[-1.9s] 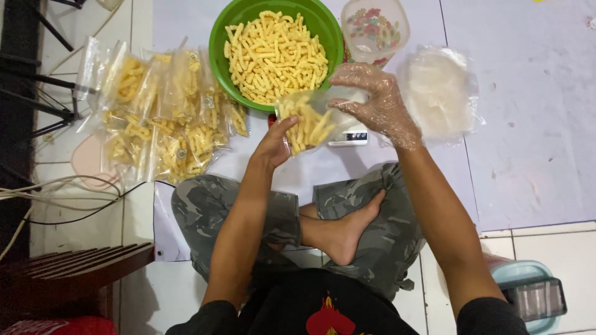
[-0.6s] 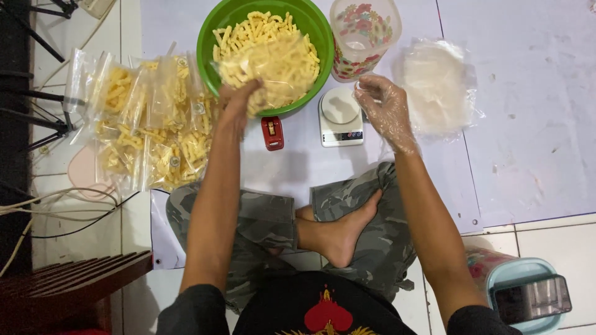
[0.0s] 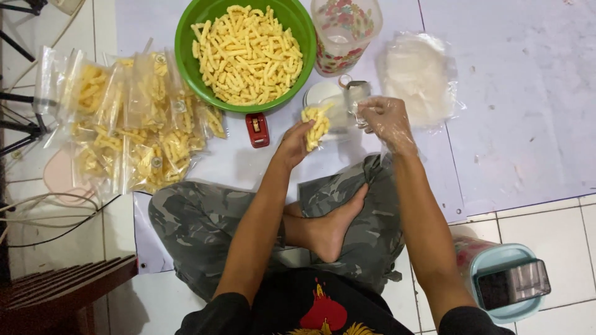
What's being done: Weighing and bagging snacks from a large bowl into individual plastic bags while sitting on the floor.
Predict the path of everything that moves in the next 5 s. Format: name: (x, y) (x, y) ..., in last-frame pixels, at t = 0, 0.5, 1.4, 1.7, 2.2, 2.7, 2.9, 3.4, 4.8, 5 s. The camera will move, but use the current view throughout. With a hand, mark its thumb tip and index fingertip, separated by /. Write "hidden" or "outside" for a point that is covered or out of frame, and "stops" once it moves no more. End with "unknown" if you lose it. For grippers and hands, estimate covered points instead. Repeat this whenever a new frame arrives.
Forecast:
clear plastic bag filled with yellow snacks: (326, 121) (331, 93) (327, 94) (327, 94) (319, 146) (308, 135) (299, 130) (277, 107) (215, 55) (241, 59)
left hand: (311, 121)/(314, 118) (314, 96)/(300, 80) (287, 116)/(281, 106) (290, 119)/(282, 111) (304, 120)/(327, 126) (301, 132)/(299, 111) (294, 123)/(287, 105) (267, 100)/(254, 87) (199, 55)/(185, 37) (208, 72)/(227, 58)
right hand: (363, 112)/(361, 105) (360, 103)/(363, 99) (363, 109)/(376, 108) (364, 105)/(366, 105) (327, 119)/(324, 117) (357, 122)/(348, 120) (352, 121)/(345, 119) (352, 110)/(348, 96) (349, 117)/(346, 105) (333, 113)/(340, 82)

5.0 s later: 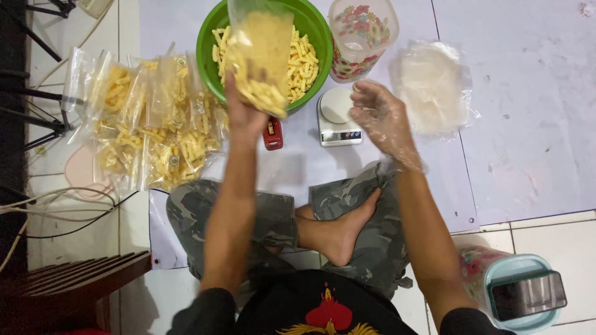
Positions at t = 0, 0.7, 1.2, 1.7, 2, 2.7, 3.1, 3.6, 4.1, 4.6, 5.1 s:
clear plastic bag filled with yellow snacks: (259, 63) (315, 120) (323, 136) (323, 154) (336, 176) (329, 183) (332, 168) (332, 173) (330, 165) (327, 164) (329, 171)
left hand: (228, 74)/(246, 62) (313, 171)/(300, 112) (283, 134)/(292, 140) (308, 144)/(313, 142) (311, 158)/(317, 149) (296, 165)/(311, 170) (305, 169)/(317, 163) (294, 161)/(310, 160) (297, 158)/(299, 149) (293, 161)/(301, 149) (293, 155)/(301, 148)
right hand: (348, 115)/(355, 86) (346, 125)/(345, 124) (375, 121)/(368, 118) (350, 163)/(343, 153) (359, 148)/(352, 142) (369, 154)/(364, 152) (357, 158)/(360, 145) (365, 143)/(362, 138) (360, 139)/(361, 125) (356, 143)/(355, 135) (355, 143)/(360, 136)

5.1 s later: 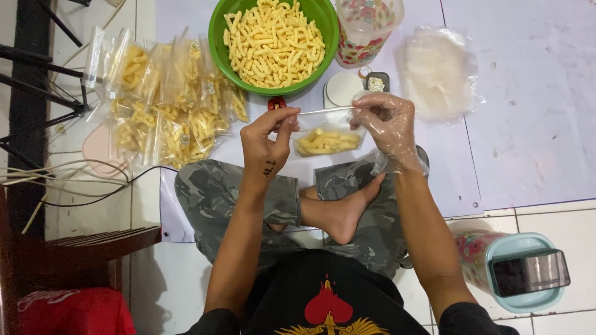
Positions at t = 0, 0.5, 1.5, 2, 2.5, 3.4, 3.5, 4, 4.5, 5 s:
clear plastic bag filled with yellow snacks: (327, 136) (327, 128) (325, 132) (325, 131) (325, 124) (348, 135) (346, 137) (336, 137) stops
left hand: (292, 116)/(299, 109) (298, 119)/(300, 108) (294, 114)/(299, 106) (298, 122)/(301, 109) (305, 119)/(311, 119) (275, 120)/(270, 125) (272, 118)/(271, 125) (277, 117)/(277, 122) (275, 119)/(278, 123) (279, 126)/(280, 132)
right hand: (353, 111)/(357, 104) (352, 114)/(356, 104) (351, 108)/(352, 96) (352, 115)/(351, 108) (331, 130)/(333, 111) (362, 133)/(363, 131) (360, 135)/(361, 134) (351, 133)/(350, 135) (350, 136)/(350, 138) (347, 136)/(348, 139)

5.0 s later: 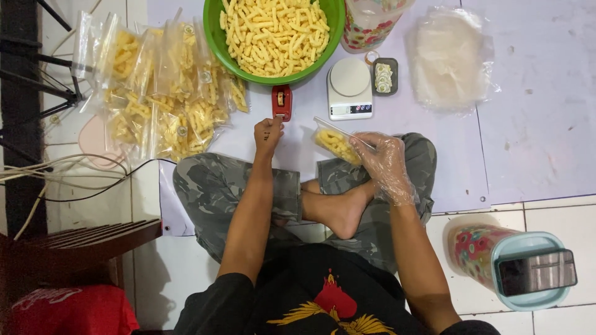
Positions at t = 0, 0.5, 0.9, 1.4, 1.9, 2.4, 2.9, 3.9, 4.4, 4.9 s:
clear plastic bag filled with yellow snacks: (338, 143) (338, 143) (337, 141) (341, 141) (347, 152) (351, 157) (346, 166) (169, 122) (122, 37) (110, 52)
left hand: (280, 119)/(281, 125) (282, 121)/(282, 127) (278, 123)/(278, 129) (282, 126)/(284, 130) (345, 142)/(347, 137) (347, 144)/(345, 129) (347, 155)/(343, 145) (154, 123)/(155, 131) (108, 35)/(110, 43) (134, 61)/(115, 53)
right hand: (352, 139)/(353, 141) (352, 139)/(353, 141) (350, 135)/(352, 138) (358, 137)/(356, 137) (354, 141)/(349, 138) (357, 149)/(349, 147) (355, 153)/(348, 151) (346, 150)/(348, 128) (336, 150)/(334, 130) (369, 150)/(370, 132)

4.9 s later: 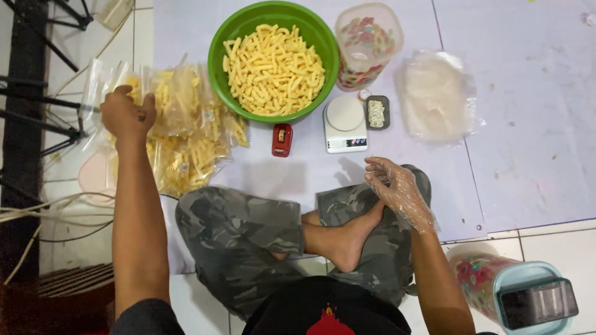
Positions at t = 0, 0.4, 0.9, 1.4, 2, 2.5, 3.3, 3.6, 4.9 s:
empty clear plastic bag: (438, 96) (438, 96) (438, 96) (438, 89) (475, 60) (376, 167) (338, 160) (337, 178) (330, 216)
left hand: (148, 99)/(131, 93) (162, 86)/(169, 105) (323, 154)/(327, 140) (365, 132)/(368, 125) (385, 123)/(376, 105) (327, 136)/(357, 131) (316, 171)/(309, 176) (318, 180)/(308, 185) (304, 203)/(306, 202)
right hand: (369, 180)/(368, 163) (418, 150)/(422, 140) (416, 117)/(434, 105) (423, 112)/(423, 111) (466, 89)/(455, 90) (371, 153)/(371, 149) (374, 151)/(378, 142) (366, 154)/(385, 139) (357, 197)/(351, 185)

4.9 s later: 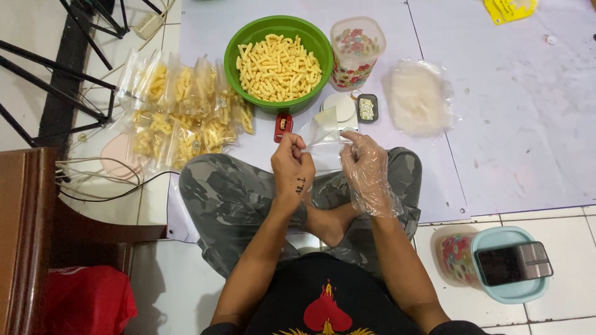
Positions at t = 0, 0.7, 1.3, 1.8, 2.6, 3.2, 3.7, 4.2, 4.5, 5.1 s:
empty clear plastic bag: (324, 140) (312, 126) (319, 141) (313, 124) (310, 110) (255, 103) (253, 18) (251, 47) (249, 45) (263, 41)
handful of yellow snack sticks: hidden hidden hidden hidden hidden hidden hidden hidden (298, 73) (298, 41)
left hand: (302, 155)/(303, 151) (331, 156)/(342, 152) (297, 140)/(303, 137) (315, 125)/(293, 102) (308, 121)/(291, 103) (245, 110)/(244, 88) (244, 36)/(252, 16) (258, 62)/(267, 53) (253, 60)/(262, 51) (262, 60)/(259, 44)
right hand: (347, 147)/(342, 136) (331, 134)/(328, 130) (339, 126)/(340, 121) (326, 115)/(332, 106) (317, 103)/(315, 94) (307, 89)/(298, 90) (279, 90)/(288, 55) (281, 81)/(285, 62) (284, 82)/(296, 63) (291, 33)/(292, 28)

